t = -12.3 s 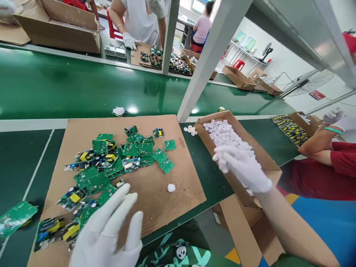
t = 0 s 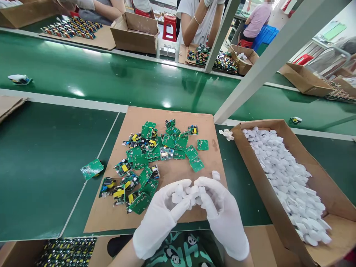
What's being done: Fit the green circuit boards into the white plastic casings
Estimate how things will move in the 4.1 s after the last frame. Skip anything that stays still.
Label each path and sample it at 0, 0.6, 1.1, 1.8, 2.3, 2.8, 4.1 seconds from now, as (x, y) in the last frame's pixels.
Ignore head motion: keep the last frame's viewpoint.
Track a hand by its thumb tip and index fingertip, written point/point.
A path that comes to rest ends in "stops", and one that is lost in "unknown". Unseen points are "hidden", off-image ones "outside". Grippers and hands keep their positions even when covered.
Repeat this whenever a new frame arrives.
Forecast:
handful of white plastic casings: (187, 195) (185, 197) (190, 201) (186, 200) (189, 207) (187, 210) (181, 212)
left hand: (194, 197)/(191, 185) (197, 200)/(194, 200) (194, 202)/(192, 188) (196, 199)/(193, 190) (196, 213)/(198, 206) (193, 212)/(196, 214) (192, 210)/(188, 216)
right hand: (202, 192)/(198, 184) (203, 200)/(200, 197) (201, 208)/(198, 193) (217, 187)/(213, 188) (196, 207)/(186, 198) (199, 203)/(190, 206) (199, 186)/(200, 178)

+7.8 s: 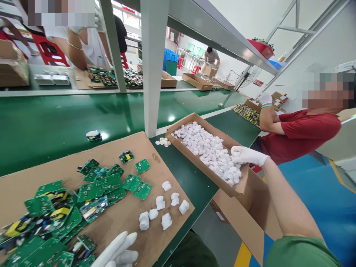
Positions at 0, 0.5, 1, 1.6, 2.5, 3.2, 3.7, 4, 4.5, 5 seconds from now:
handful of white plastic casings: hidden (223, 169) (139, 245) (134, 250) (130, 264) (129, 266) outside outside (138, 262) outside
right hand: (228, 160)/(234, 157) (214, 176)/(215, 164) outside/(139, 230) (153, 238)/(139, 235) (147, 234)/(148, 232) (144, 239)/(147, 236) (177, 203)/(177, 196) (178, 186)/(178, 182) (153, 244)/(141, 237) (161, 209)/(157, 208)

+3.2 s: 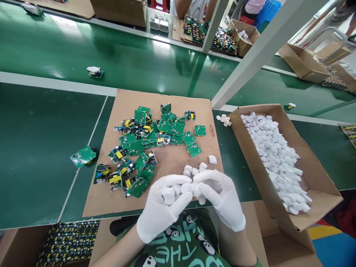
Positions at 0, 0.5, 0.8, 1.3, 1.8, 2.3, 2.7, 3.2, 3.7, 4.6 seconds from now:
handful of white plastic casings: (179, 192) (160, 189) (167, 187) (187, 195) (173, 194) (169, 194) (169, 193) (169, 193) (169, 193) (181, 199)
left hand: (189, 191)/(188, 184) (171, 182)/(171, 177) (180, 179)/(181, 178) (190, 176)/(199, 192) (174, 175)/(185, 179) (170, 175)/(181, 178) (171, 177)/(181, 178) (169, 174)/(180, 178) (163, 172)/(182, 176) (187, 187)/(189, 195)
right hand: (197, 185)/(196, 184) (229, 180)/(230, 175) (226, 166)/(226, 163) (199, 193)/(197, 182) (209, 174)/(208, 171) (195, 172)/(194, 170) (197, 171)/(196, 171) (191, 187)/(189, 184) (194, 184)/(191, 185) (188, 195)/(184, 179)

